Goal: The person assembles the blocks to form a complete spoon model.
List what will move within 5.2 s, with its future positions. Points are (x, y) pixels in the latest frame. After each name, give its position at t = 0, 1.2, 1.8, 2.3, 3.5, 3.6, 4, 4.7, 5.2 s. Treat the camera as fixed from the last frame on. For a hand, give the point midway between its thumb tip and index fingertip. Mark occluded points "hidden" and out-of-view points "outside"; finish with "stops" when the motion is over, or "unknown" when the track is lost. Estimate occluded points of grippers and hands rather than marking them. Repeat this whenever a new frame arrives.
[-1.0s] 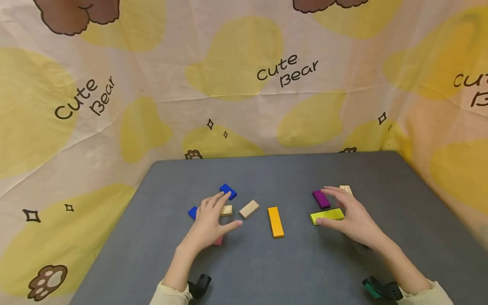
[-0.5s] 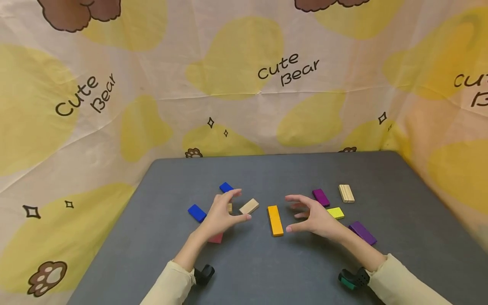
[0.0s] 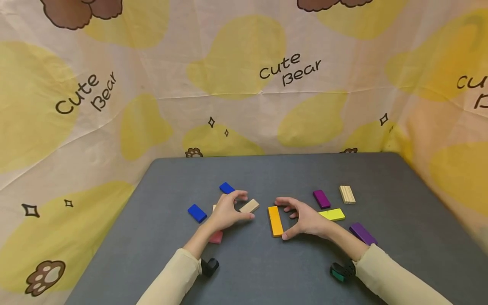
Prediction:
long orange block: (275, 221) (281, 206) (278, 208) stops
plain wooden block: (249, 207) (249, 207) (249, 207) (249, 207) (249, 207) (249, 208) (249, 206) (268, 186) (275, 188)
left hand: (247, 205) (244, 209) (244, 209) (244, 210) (244, 210) (244, 210) (244, 206) (264, 185) (269, 187)
right hand: (275, 216) (277, 205) (275, 207) (282, 197) (276, 211) stops

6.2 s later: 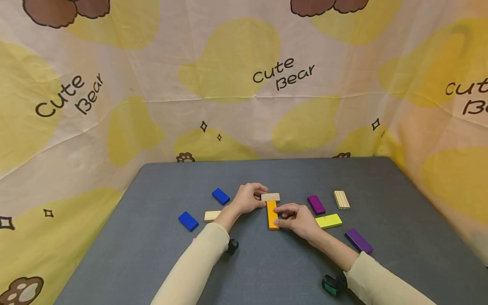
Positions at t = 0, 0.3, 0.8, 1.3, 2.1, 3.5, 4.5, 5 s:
left hand: (263, 198) (263, 198) (262, 196) (265, 206) (269, 216) stops
right hand: (271, 217) (271, 217) (271, 217) (271, 217) (271, 217) (351, 226) (356, 241) (354, 240)

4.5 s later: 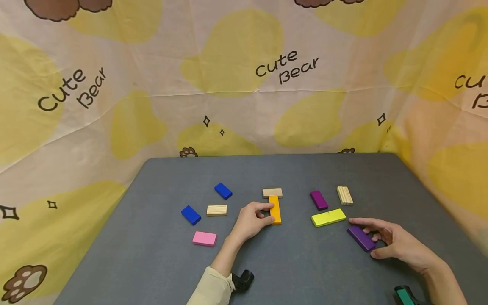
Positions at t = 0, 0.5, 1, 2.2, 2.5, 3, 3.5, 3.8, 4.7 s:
dark violet block: (361, 238) (362, 238) (362, 238) (280, 235) stops
right hand: (358, 237) (357, 237) (357, 235) (275, 236) (274, 237) stops

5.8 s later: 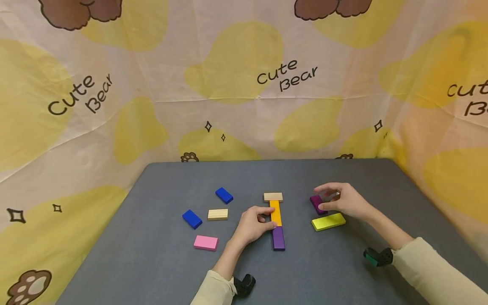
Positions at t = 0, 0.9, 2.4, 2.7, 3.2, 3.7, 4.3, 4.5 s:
magenta-purple block: (318, 204) (318, 204) (318, 204) (318, 204) (318, 205) (320, 201) (306, 209) (301, 220)
right hand: (313, 200) (318, 204) (317, 204) (317, 205) (317, 204) (317, 200) (303, 210) (298, 221)

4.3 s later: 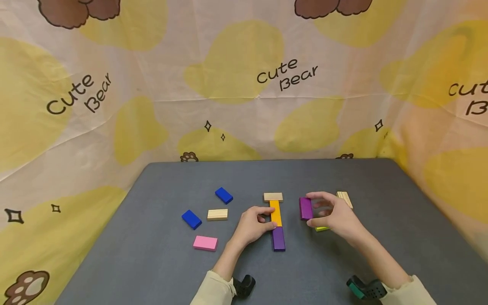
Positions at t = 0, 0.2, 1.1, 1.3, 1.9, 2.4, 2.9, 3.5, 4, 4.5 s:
magenta-purple block: (306, 208) (301, 220) (285, 257) (286, 260) (283, 263) stops
right hand: (303, 209) (298, 221) (282, 257) (281, 260) (280, 263) (277, 263) (276, 264) (276, 264) (276, 263) (315, 226)

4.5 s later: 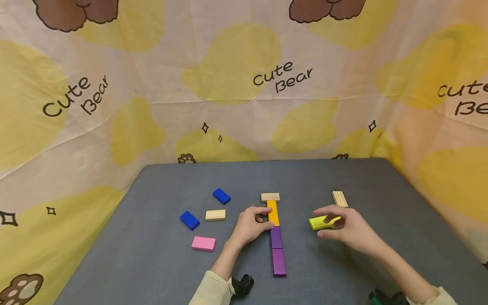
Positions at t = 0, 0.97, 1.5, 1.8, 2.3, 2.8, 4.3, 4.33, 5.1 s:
long neon yellow block: (326, 222) (326, 221) (326, 221) (326, 222) (315, 206) (286, 187) (270, 189) stops
right hand: (312, 225) (332, 220) (332, 220) (331, 220) (321, 205) (293, 187) (275, 188) stops

